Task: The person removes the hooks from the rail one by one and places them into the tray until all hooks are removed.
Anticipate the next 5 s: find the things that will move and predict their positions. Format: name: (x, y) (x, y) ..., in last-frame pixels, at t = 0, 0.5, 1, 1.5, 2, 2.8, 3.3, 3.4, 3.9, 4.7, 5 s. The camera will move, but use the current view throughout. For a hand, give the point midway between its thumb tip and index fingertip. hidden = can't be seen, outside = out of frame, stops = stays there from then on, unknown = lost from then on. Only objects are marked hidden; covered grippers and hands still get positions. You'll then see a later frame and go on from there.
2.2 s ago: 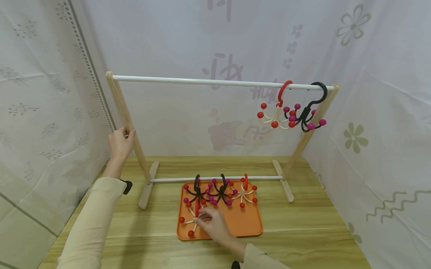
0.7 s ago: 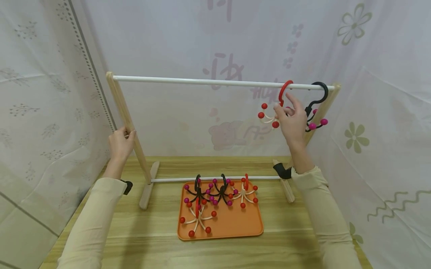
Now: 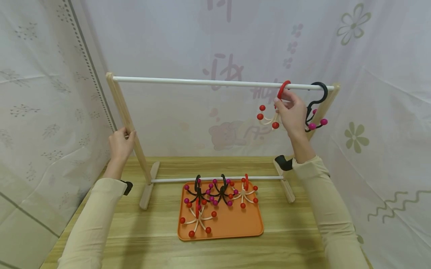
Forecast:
cream multi-prong hanger with red hook and red balls: (276, 115) (278, 113) (279, 111) (271, 122) (263, 139) (253, 164) (246, 187) (244, 190) (240, 200) (227, 219) (225, 221)
right hand: (274, 94) (278, 92) (281, 92) (275, 107) (268, 128) (254, 158) (245, 181) (243, 184) (238, 198) (224, 216) (221, 220)

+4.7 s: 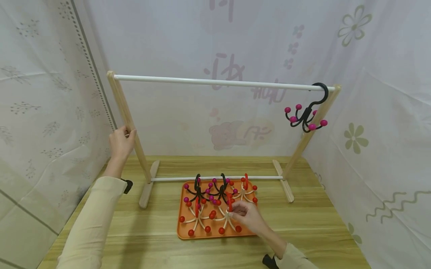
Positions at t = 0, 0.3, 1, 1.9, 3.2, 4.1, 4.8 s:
black multi-prong hanger with magenta balls: (306, 115) (306, 115) (306, 115) (306, 115) (306, 115) (310, 113) (301, 123)
right hand: (224, 214) (222, 218) (217, 216) (235, 193) (325, 100) (318, 97) (309, 111)

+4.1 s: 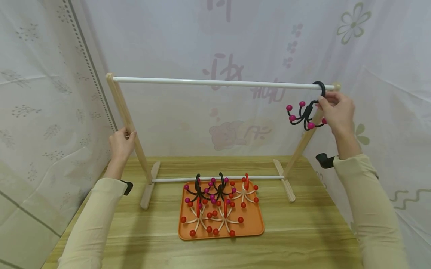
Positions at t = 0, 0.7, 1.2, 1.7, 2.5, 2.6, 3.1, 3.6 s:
black multi-prong hanger with magenta balls: (307, 113) (298, 123) (277, 159) (268, 178) (256, 206) (255, 207) (252, 212) (250, 213)
right hand: (317, 96) (308, 110) (284, 149) (273, 170) (257, 199) (256, 201) (251, 208) (247, 209)

